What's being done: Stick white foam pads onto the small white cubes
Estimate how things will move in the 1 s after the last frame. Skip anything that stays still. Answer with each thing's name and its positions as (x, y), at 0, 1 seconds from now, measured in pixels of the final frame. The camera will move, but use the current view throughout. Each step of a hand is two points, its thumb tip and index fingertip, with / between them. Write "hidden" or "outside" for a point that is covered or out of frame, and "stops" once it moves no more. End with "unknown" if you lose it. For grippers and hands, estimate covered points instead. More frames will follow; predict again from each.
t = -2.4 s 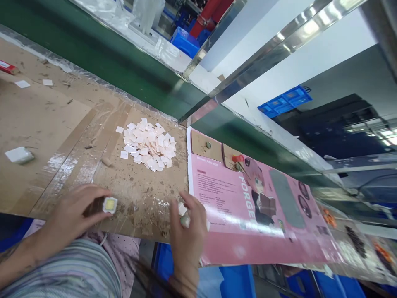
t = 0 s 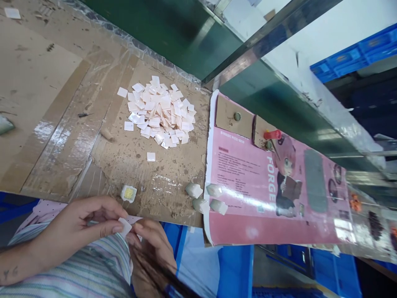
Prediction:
white square foam pad: (124, 227) (146, 212)
left hand: (123, 225)/(120, 221) (134, 216)/(126, 204)
right hand: (131, 234)/(131, 226) (144, 221)/(142, 218)

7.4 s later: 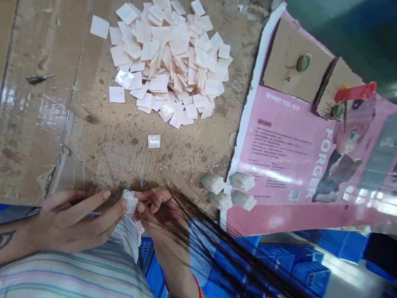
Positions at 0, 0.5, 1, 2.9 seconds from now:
right hand: (133, 204)/(148, 211) (135, 204)/(146, 206) (133, 205)/(136, 200) (123, 217)/(133, 201)

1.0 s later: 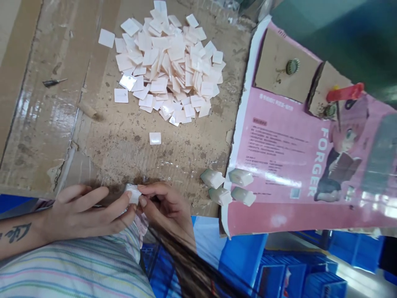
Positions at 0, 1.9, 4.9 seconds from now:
small white cube: (132, 195) (131, 198) (236, 160)
left hand: (110, 205)/(133, 211) (104, 216)/(122, 216) unknown
right hand: (136, 197)/(140, 192) (127, 211)/(137, 192) (151, 149)/(136, 137)

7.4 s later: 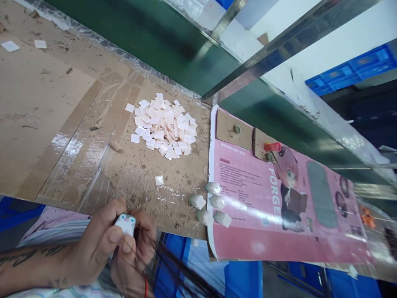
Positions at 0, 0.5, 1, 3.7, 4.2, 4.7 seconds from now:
small white cube: (125, 226) (116, 234) (130, 225) hidden (200, 185) (200, 185)
small white cube: hidden hidden hidden (36, 157) (107, 199) hidden
right hand: (123, 239)/(123, 232) (109, 247)/(116, 231) (138, 231)/(127, 224) unknown

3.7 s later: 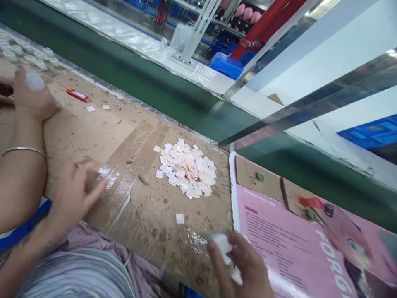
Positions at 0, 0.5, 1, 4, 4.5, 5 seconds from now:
small white cube: (95, 178) (135, 225) hidden (160, 232) stops
white square foam pad: (180, 219) (180, 219) (179, 220) (162, 240) (159, 235) (161, 232)
left hand: (107, 184)/(104, 171) (137, 227)/(138, 212) unknown

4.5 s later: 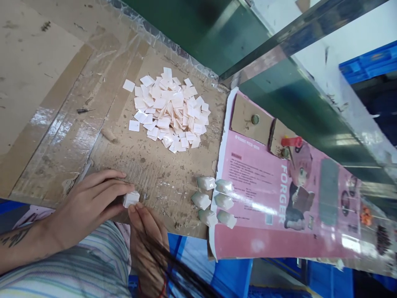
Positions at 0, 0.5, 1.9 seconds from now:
left hand: (123, 200)/(132, 189) (122, 198)/(133, 190) (116, 212)/(135, 206)
right hand: (133, 221)/(123, 207) (140, 226)/(128, 201) (140, 199)/(138, 189)

